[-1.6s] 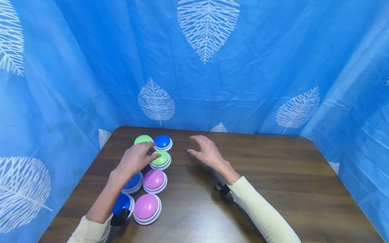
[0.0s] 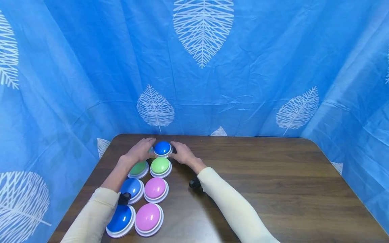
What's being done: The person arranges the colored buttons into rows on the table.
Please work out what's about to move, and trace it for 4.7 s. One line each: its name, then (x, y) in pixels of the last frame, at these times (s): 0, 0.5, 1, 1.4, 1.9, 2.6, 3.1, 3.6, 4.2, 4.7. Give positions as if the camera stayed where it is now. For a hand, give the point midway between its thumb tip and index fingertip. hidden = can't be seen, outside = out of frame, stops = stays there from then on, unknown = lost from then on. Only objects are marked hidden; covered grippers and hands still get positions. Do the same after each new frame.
blue button with white base: (162, 149) (162, 149) (162, 150) (162, 150) (164, 147) (183, 149) (191, 160) (197, 164) stops
left hand: (157, 149) (158, 150) (162, 151) (162, 151) (165, 148) (184, 152) (193, 161) (198, 166) stops
right hand: (170, 148) (167, 149) (165, 150) (165, 150) (167, 147) (186, 150) (195, 161) (199, 165) stops

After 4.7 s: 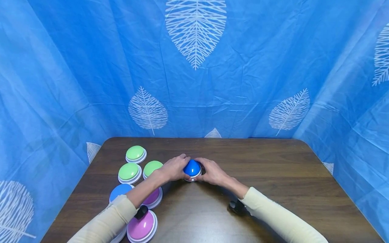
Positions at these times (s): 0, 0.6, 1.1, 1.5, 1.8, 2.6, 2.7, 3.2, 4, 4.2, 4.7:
left hand: (193, 171) (192, 170) (180, 165) (168, 166) (160, 168) (155, 171) (155, 171) (155, 173) (155, 174) (155, 174) (158, 171)
right hand: (195, 170) (194, 169) (184, 166) (175, 166) (169, 165) (159, 168) (158, 168) (154, 170) (155, 171) (154, 171) (156, 167)

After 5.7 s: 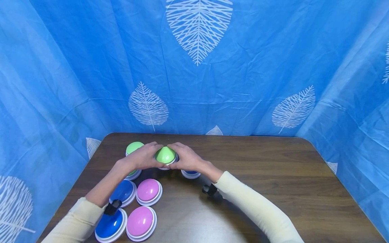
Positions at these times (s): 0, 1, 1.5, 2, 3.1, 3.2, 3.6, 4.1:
green button with white base: (165, 157) (182, 155) (194, 157) (202, 156) (212, 160) (212, 161) (213, 163) (214, 166)
left hand: (166, 160) (181, 156) (192, 158) (201, 159) (211, 162) (211, 163) (212, 166) (213, 169)
right hand: (167, 157) (184, 156) (196, 157) (204, 157) (214, 161) (215, 161) (216, 164) (217, 166)

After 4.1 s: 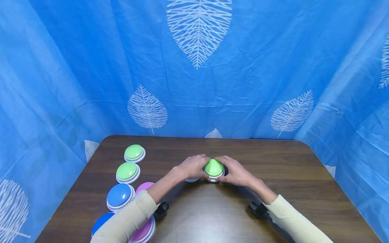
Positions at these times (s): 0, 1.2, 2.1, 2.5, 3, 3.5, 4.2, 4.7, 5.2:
left hand: (212, 172) (212, 173) (208, 169) (193, 166) (174, 172) (158, 180) (149, 192) (148, 196) (148, 196)
right hand: (216, 169) (216, 171) (215, 168) (206, 167) (183, 174) (165, 186) (154, 194) (150, 195) (149, 195)

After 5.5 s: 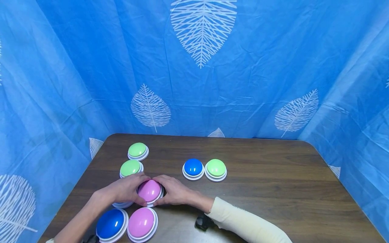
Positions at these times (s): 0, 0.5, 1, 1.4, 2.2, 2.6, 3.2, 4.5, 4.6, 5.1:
pink button with white base: (150, 192) (151, 191) (154, 186) (161, 180) (181, 170) (190, 168) (201, 165) (228, 164) (230, 164) (236, 167)
left hand: (151, 194) (152, 193) (154, 188) (162, 180) (179, 168) (188, 166) (201, 164) (227, 162) (229, 163) (236, 166)
right hand: (152, 193) (152, 192) (156, 187) (164, 180) (183, 170) (193, 168) (205, 166) (231, 165) (233, 165) (240, 168)

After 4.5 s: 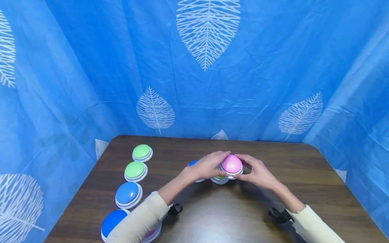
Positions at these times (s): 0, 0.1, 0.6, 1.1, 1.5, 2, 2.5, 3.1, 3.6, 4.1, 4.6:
pink button with white base: (232, 165) (233, 166) (240, 169) (244, 172) (245, 173) stops
left hand: (231, 164) (233, 165) (240, 168) (244, 170) (245, 171) (244, 174) (244, 175) (237, 173) (218, 177) (207, 187) (182, 195)
right hand: (235, 167) (237, 167) (244, 170) (247, 173) (248, 174) (248, 176) (248, 176) (241, 172) (222, 177) (204, 188) (190, 199)

